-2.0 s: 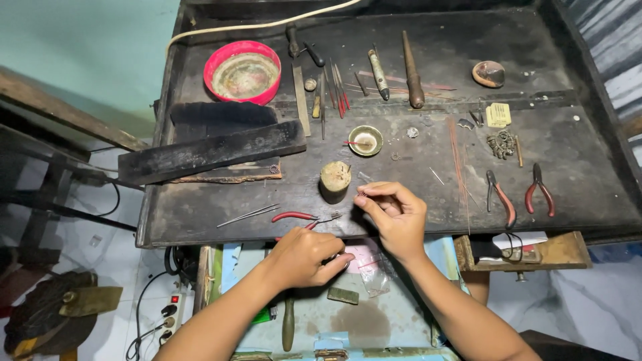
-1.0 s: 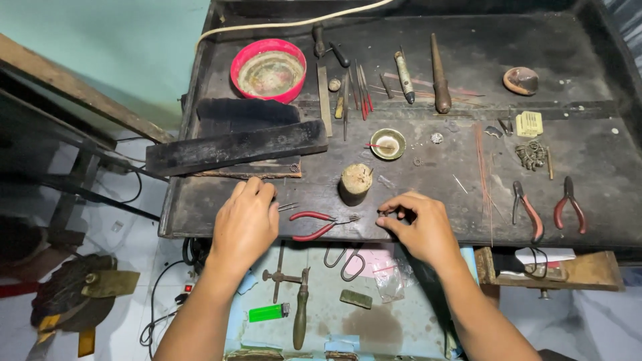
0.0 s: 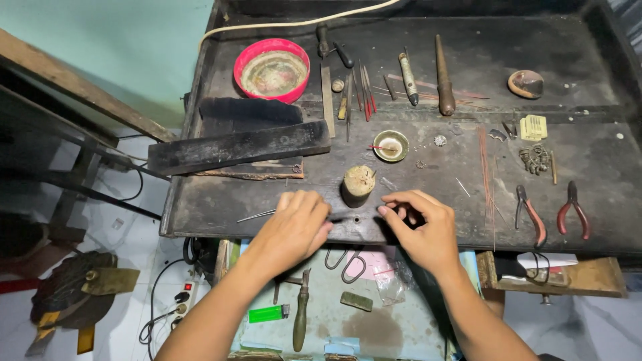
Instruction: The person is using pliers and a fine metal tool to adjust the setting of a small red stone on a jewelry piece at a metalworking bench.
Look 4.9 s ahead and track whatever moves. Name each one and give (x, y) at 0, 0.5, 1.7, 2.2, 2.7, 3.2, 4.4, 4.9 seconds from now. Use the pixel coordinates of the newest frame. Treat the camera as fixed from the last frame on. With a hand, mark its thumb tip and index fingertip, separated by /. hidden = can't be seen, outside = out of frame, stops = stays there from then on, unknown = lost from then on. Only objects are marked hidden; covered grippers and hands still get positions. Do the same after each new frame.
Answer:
small red-handled pliers: (332, 217) (297, 169) (318, 199) (305, 206) stops
dark metal shears with loop handles: (347, 261) (347, 261) (347, 261) (347, 261) (357, 264) (362, 263) (360, 232) (379, 238)
left hand: (327, 226)/(324, 215) (298, 178)/(291, 163) (310, 216)/(314, 194) (333, 221)/(329, 218) (353, 270)/(341, 263) (347, 274)/(341, 267) (360, 264)/(359, 251) (366, 273)/(367, 268)
right hand: (385, 209)/(384, 200) (379, 213)/(376, 206) (346, 232)/(342, 215) (375, 218)/(372, 208) outside (446, 328)/(453, 324) (401, 211)/(409, 194) (415, 209)/(421, 194)

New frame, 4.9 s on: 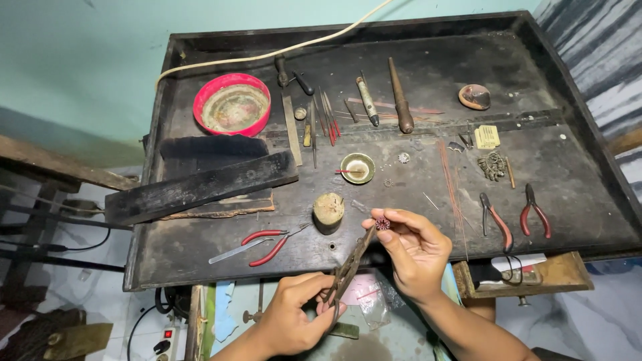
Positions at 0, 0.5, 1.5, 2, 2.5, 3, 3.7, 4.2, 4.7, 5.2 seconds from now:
left hand: (342, 302)/(343, 298) (341, 299)/(334, 303) (342, 298)/(333, 305) (339, 295)/(331, 306) (340, 297)/(321, 310) (341, 301)/(332, 304) (339, 301)/(330, 306) (341, 304)/(340, 303) (341, 301)/(337, 307) (339, 302)/(333, 304)
right hand: (382, 232)/(386, 216) (383, 231)/(384, 216) (389, 232)/(395, 224) (388, 231)/(395, 223) (390, 233)/(397, 221) (394, 231)/(401, 222) (388, 233)/(399, 225) (388, 233)/(397, 224) (390, 234)/(395, 224) (389, 233)/(400, 226)

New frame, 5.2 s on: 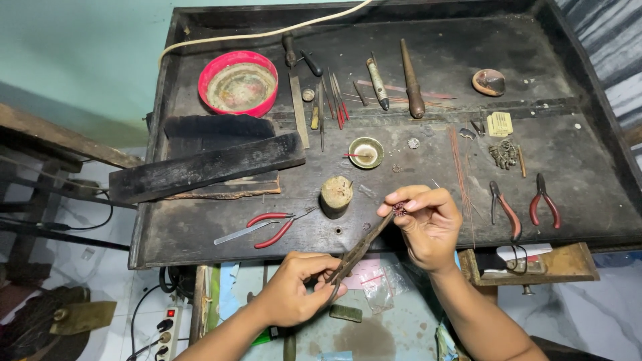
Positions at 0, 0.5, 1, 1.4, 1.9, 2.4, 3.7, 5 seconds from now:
left hand: (347, 285)/(341, 286) (347, 282)/(336, 286) (345, 281)/(332, 287) (342, 278)/(325, 287) (343, 280)/(327, 286) (342, 278)/(319, 286) (342, 280)/(330, 284) (344, 284)/(343, 282)

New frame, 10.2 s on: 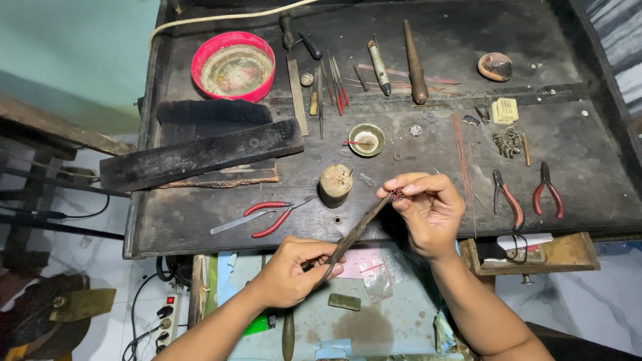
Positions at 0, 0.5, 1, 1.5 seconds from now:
left hand: (343, 266)/(331, 272) (342, 270)/(341, 267) stops

